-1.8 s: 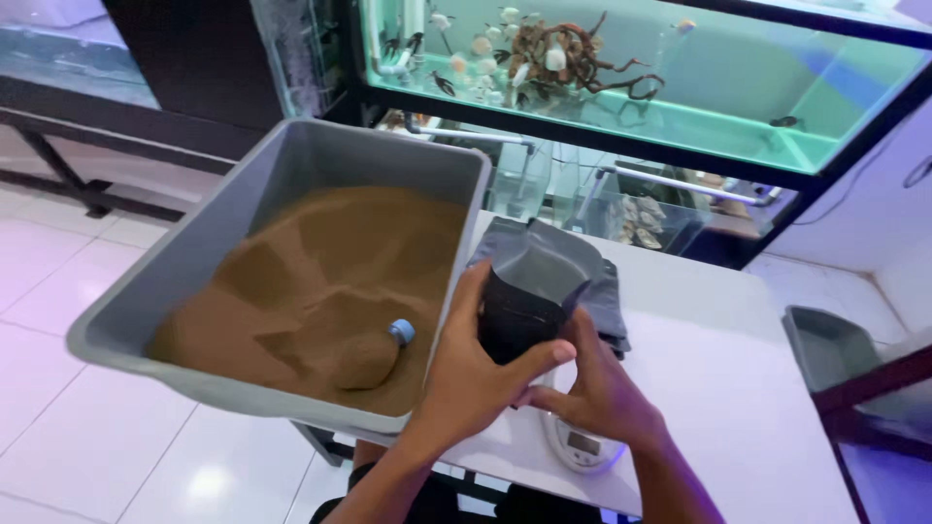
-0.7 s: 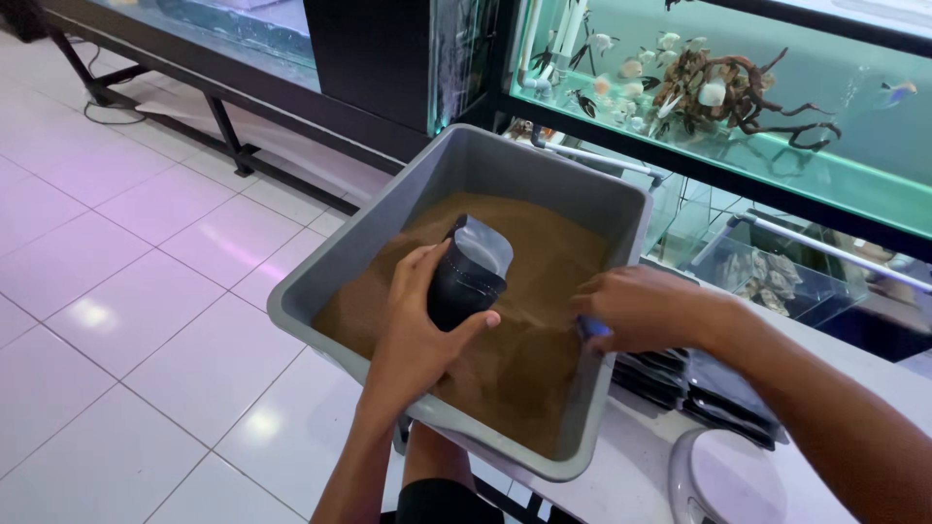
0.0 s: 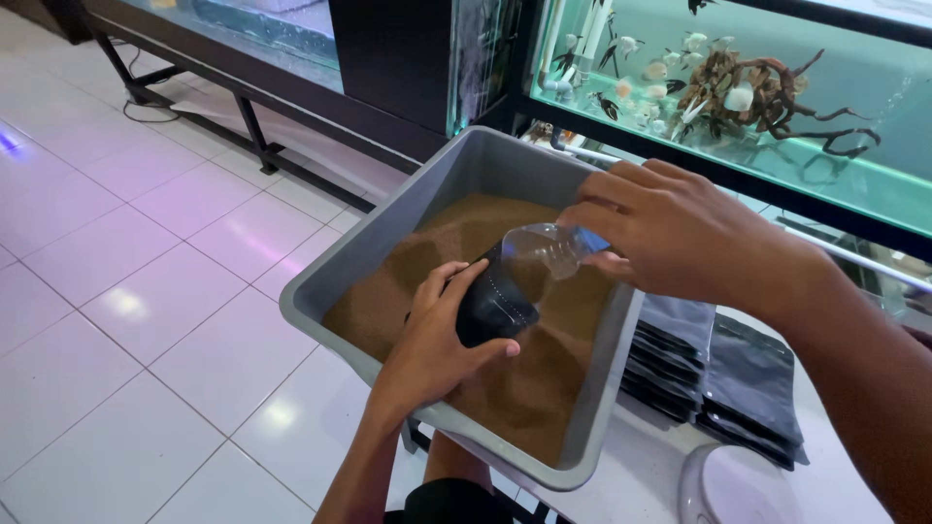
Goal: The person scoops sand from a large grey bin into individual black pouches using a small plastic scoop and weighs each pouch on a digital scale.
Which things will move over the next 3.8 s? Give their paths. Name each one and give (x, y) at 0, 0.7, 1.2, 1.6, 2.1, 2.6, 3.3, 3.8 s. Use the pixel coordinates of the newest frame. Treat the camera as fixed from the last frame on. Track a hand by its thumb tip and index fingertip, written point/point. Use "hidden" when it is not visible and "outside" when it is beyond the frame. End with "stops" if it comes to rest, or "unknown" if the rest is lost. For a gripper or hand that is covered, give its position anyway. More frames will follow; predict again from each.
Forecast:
black pouch: (492, 306) (476, 290) (484, 300) (487, 307) (479, 296) stops
clear plastic bottle scoop with blue cap: (555, 247) (532, 384) (598, 245) (553, 237) (527, 374) (591, 286) (558, 237) (528, 355)
left hand: (515, 348)/(485, 264) (506, 334)/(461, 256) (506, 337)/(475, 266) (508, 345)/(482, 270) (506, 339)/(467, 258) stops
right hand: (595, 273)/(561, 222) (540, 409)/(530, 390) (633, 268)/(614, 224) (602, 260)/(576, 223) (538, 407)/(517, 375) (616, 302)/(596, 275) (603, 268)/(570, 224) (540, 384)/(529, 355)

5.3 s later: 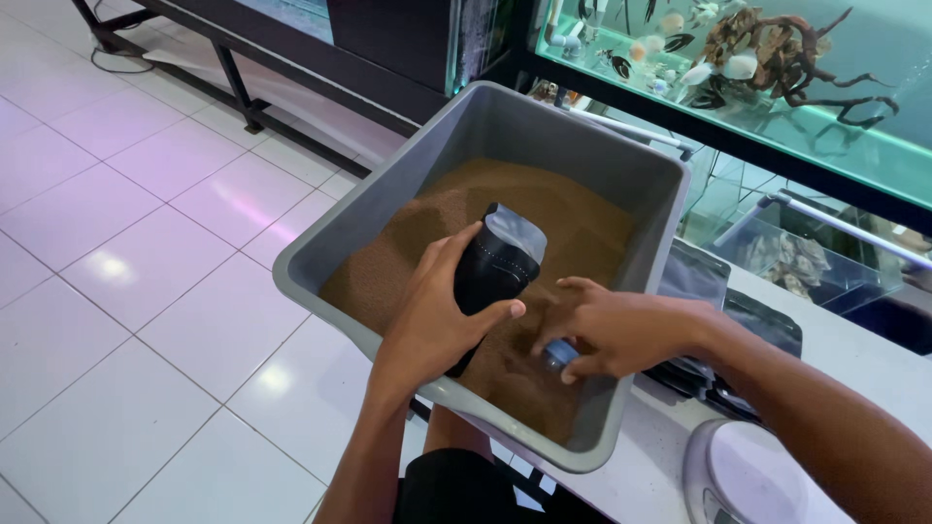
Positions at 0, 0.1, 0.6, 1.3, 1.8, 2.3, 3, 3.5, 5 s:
clear plastic bottle scoop with blue cap: (548, 357) (563, 344) (596, 196) (526, 319) (578, 309) (570, 201) (536, 347) (604, 241) (597, 234)
right hand: (561, 384)/(541, 355) (574, 364)/(563, 336) (631, 225)/(620, 173) (555, 322)/(541, 306) (592, 323)/(586, 298) (607, 230)/(598, 174) (557, 368)/(520, 349) (631, 248)/(611, 217) (622, 247)/(605, 211)

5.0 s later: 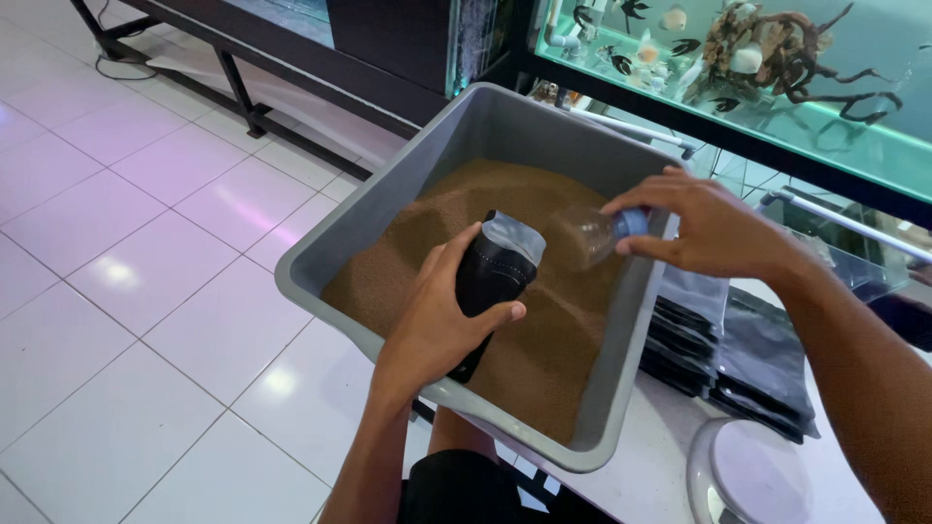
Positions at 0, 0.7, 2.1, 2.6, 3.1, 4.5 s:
clear plastic bottle scoop with blue cap: (596, 234) (553, 226) (569, 178) (537, 326) (598, 226) (602, 251)
right hand: (621, 247)/(604, 211) (590, 245)/(565, 214) (605, 201)/(593, 157) (549, 348)/(542, 331) (624, 241)/(607, 203) (631, 253)/(607, 227)

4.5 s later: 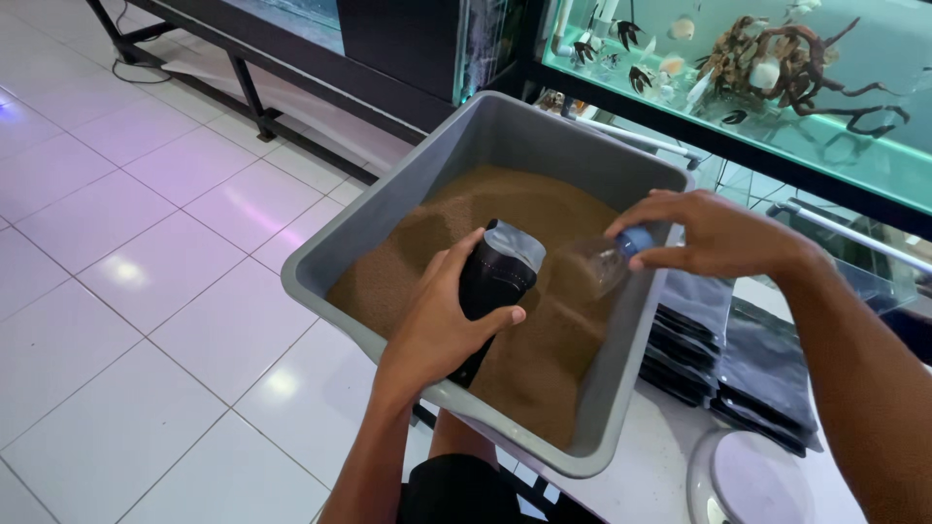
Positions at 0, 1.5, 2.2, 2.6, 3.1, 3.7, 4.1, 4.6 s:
clear plastic bottle scoop with blue cap: (603, 259) (598, 291) (577, 204) (545, 363) (598, 290) (571, 210) (551, 340) (597, 298)
right hand: (632, 261)/(608, 235) (610, 299)/(602, 274) (621, 230)/(596, 190) (553, 392)/(539, 373) (622, 287)/(598, 262) (615, 235)/(599, 196) (579, 358)/(564, 327) (616, 300)/(591, 278)

